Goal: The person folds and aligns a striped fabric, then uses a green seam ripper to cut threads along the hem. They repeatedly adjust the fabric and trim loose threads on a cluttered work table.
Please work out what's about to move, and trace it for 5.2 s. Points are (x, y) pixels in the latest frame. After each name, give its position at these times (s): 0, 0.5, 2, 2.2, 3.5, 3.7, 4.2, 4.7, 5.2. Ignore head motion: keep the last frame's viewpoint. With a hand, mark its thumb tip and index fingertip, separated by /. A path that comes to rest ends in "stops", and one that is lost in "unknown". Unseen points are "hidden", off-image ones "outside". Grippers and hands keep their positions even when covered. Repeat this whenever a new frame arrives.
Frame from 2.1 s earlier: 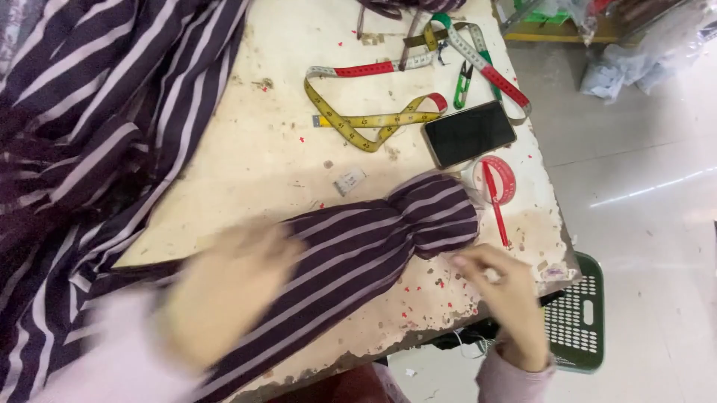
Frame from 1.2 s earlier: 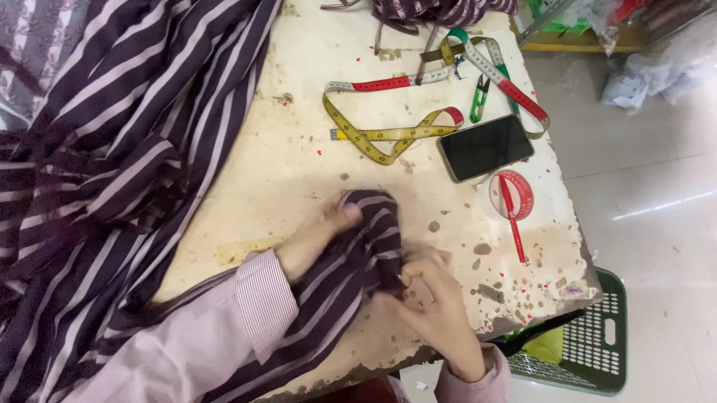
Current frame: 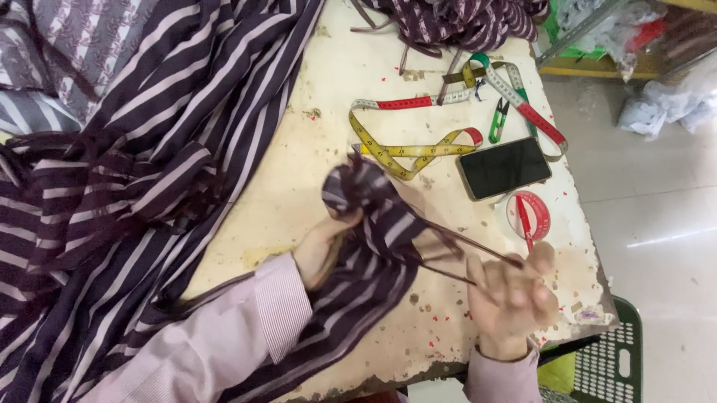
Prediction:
dark purple striped garment: (140, 252) (150, 249) (148, 249) (148, 251) (192, 277) (115, 280) (136, 272) (46, 303) (176, 256)
left hand: (362, 215)/(375, 208) (359, 232)/(375, 218) (437, 311)/(423, 280) (423, 274)/(427, 264) (202, 269)/(199, 234) (82, 338)/(77, 307) (63, 364)/(62, 322) outside outside/(64, 392)
right hand: (529, 281)/(533, 277) (504, 283)/(490, 280) (458, 283)/(457, 276) (472, 292)/(468, 286) (489, 214)/(519, 199) (402, 251)/(414, 217) (368, 270)/(379, 214) (45, 215)/outside (383, 295)/(352, 267)

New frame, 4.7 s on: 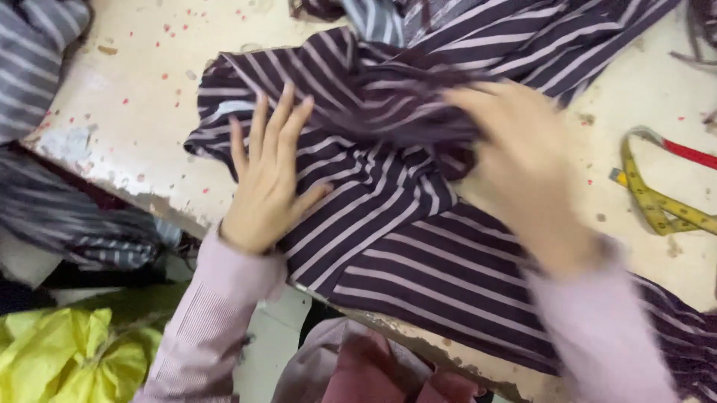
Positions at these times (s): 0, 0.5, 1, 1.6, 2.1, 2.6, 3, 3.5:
dark purple striped garment: (409, 196) (446, 204) (460, 200) outside outside outside outside outside
left hand: (330, 184)/(309, 104) (332, 282)/(355, 261) (262, 282)/(255, 267) outside outside outside outside outside
right hand: (481, 135)/(452, 105) (598, 355)/(584, 309) (276, 299)/(289, 267) outside outside outside outside outside

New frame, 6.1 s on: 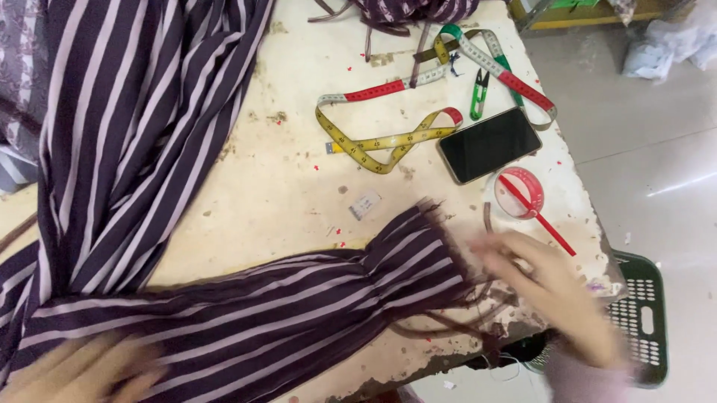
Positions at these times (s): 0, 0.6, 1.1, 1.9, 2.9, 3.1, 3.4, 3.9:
dark purple striped garment: (118, 263) (143, 216) (144, 213) (141, 225) (183, 284) (179, 259) (233, 260) (205, 262)
left hand: (197, 347)/(194, 321) (416, 207)/(409, 202) (449, 229)/(445, 236) (440, 251)/(436, 230) (150, 309)/(147, 295) (151, 276)/(165, 246) (217, 272)/(231, 239) (380, 240)/(399, 206)
right hand: (486, 259)/(468, 251) (456, 255)/(461, 236) (475, 267)/(491, 251) (468, 236)/(471, 227) (589, 271)/(580, 270) (524, 204)/(527, 193) (493, 237)/(486, 230) (465, 275)/(446, 270)

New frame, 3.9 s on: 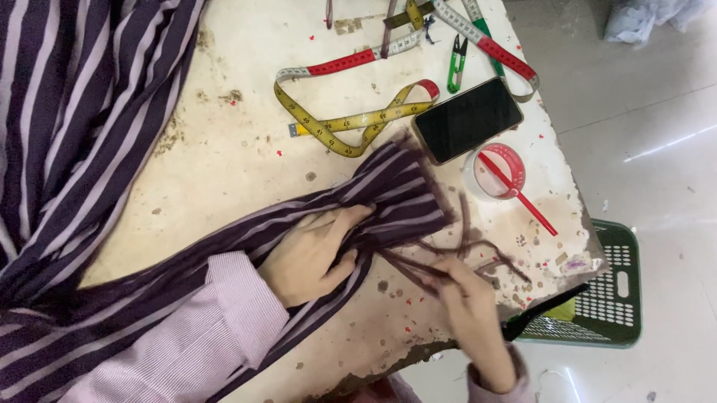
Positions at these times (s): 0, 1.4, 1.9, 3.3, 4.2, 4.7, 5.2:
dark purple striped garment: (146, 297) (111, 311) (178, 234) (152, 224) (125, 233) (90, 229) (72, 237)
left hand: (352, 253)/(372, 214) (313, 269)/(313, 214) (259, 273)/(270, 255) (256, 293)/(246, 285) (262, 296)/(253, 279) (331, 285)/(330, 284) (330, 290)/(329, 301)
right hand: (447, 283)/(427, 277) (355, 276)/(376, 249) (369, 279)/(360, 260) (416, 291)/(415, 277) (403, 233)/(401, 219) (342, 275)/(346, 269) (347, 268)/(342, 267)

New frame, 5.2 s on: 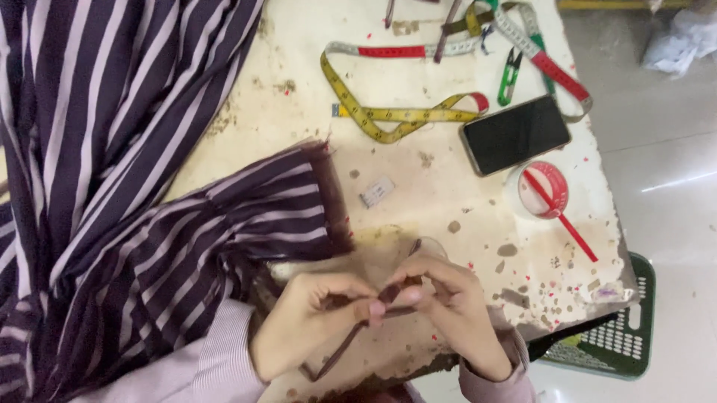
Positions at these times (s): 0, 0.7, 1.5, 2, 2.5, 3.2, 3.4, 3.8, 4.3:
dark purple striped garment: (134, 224) (131, 226) (128, 226) (133, 227) (99, 246) (57, 267) (63, 267) (68, 265) (73, 249)
left hand: (387, 307)/(384, 318) (367, 285)/(365, 273) (388, 305)/(382, 313) (391, 319)/(377, 305) (285, 257)/(314, 240) (248, 254)/(265, 253) (247, 254)/(264, 256) (249, 256)/(268, 253) (237, 262)/(251, 248)
right hand: (402, 284)/(395, 281) (425, 251)/(414, 242) (424, 279)/(403, 273) (392, 293)/(396, 285) (400, 289)/(390, 265) (414, 277)/(406, 277) (431, 287)/(419, 279) (351, 333)/(339, 306) (457, 315)/(456, 311)

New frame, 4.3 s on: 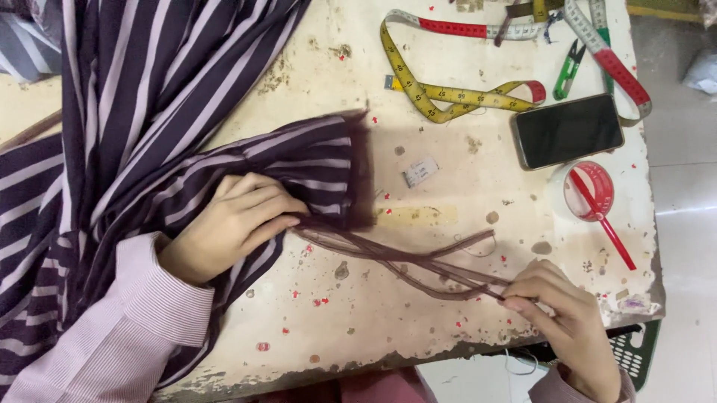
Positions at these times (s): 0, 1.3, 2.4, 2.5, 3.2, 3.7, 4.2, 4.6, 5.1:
dark purple striped garment: (146, 190) (135, 195) (139, 194) (137, 194) (146, 176) (123, 196) (135, 207) stops
green thread snips: (568, 71) (568, 71) (568, 71) (568, 71) (580, 62) (506, 181) (428, 248) (432, 252) (435, 249)
left hand: (294, 225)/(307, 214) (385, 280)/(382, 279) (396, 286)/(398, 247) (391, 279)/(394, 253) (386, 269)/(381, 261) (375, 253)/(373, 250) (369, 241)/(369, 236) stops
right hand: (506, 307)/(502, 303) (397, 262)/(395, 252) (399, 261)/(407, 247) (397, 259)/(404, 248) (578, 55)/(587, 57) (510, 147)/(480, 144) (393, 247)/(386, 243) (392, 246)/(392, 253) (393, 243)/(394, 253)

